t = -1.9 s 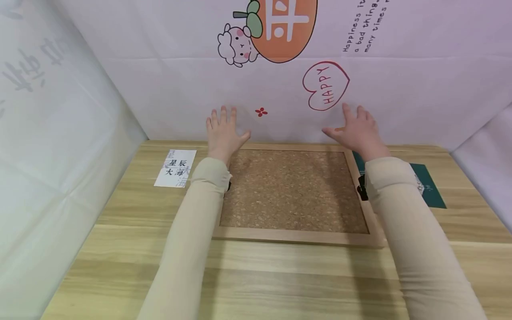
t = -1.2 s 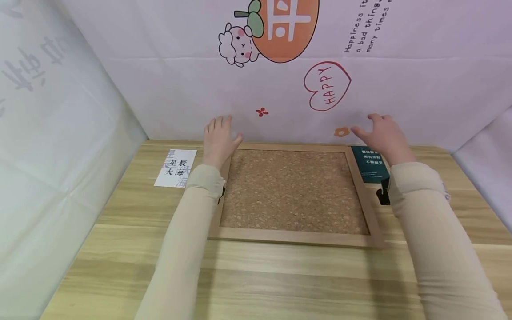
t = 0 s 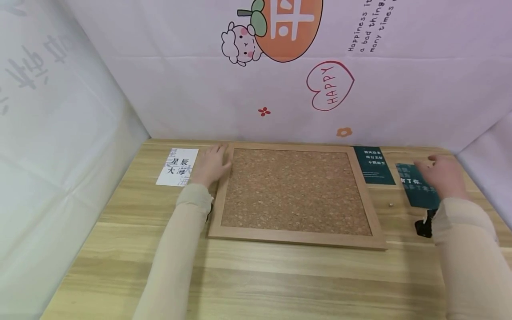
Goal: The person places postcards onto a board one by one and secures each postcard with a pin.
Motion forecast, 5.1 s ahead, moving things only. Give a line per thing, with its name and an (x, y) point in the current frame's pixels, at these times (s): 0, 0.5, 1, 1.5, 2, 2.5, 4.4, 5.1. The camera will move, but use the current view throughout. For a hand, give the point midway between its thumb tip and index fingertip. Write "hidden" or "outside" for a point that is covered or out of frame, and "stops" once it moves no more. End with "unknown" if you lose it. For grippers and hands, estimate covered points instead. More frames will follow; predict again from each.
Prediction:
dark green postcard with large white and grey characters: (419, 186) (419, 186) (419, 186) (418, 186) (418, 185) (416, 188) (428, 161) (377, 144)
left hand: (234, 152) (237, 159) (238, 163) stops
right hand: (430, 158) (431, 171) (431, 178) (429, 182) (431, 191) (429, 201) (452, 160) (395, 141)

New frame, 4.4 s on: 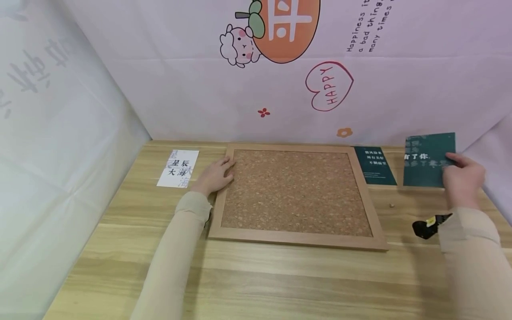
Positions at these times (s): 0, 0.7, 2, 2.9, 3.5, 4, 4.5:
dark green postcard with large white and grey characters: (429, 161) (376, 144) (285, 165) (257, 183) (251, 190) (245, 190) (243, 191)
right hand: (453, 160) (395, 141) (299, 163) (268, 180) (264, 185) (258, 185) (256, 186)

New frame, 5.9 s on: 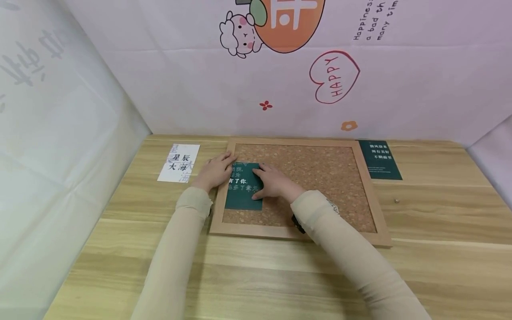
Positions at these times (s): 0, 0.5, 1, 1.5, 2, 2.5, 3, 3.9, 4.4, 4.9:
left hand: (240, 160) (240, 159) (233, 152) (215, 165) (211, 171) (212, 176) (211, 176) (211, 175) stops

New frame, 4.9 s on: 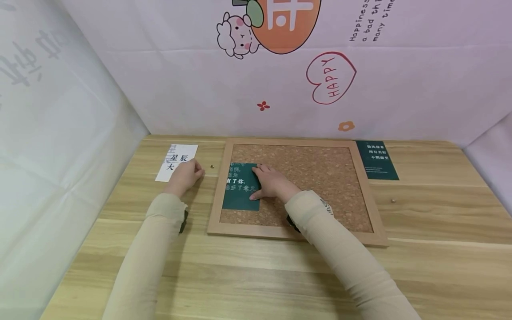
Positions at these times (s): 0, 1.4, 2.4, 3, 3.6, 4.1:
small metal thumbtack: (203, 172) (227, 164) (244, 164) stops
left hand: (207, 172) (231, 165) (249, 162) stops

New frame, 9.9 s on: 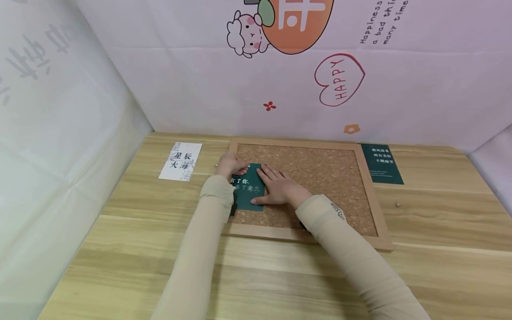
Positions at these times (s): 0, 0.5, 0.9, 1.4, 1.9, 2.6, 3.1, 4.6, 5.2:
left hand: (253, 165) (253, 163) (253, 163) (252, 166) (253, 164) (242, 155) (240, 158) unknown

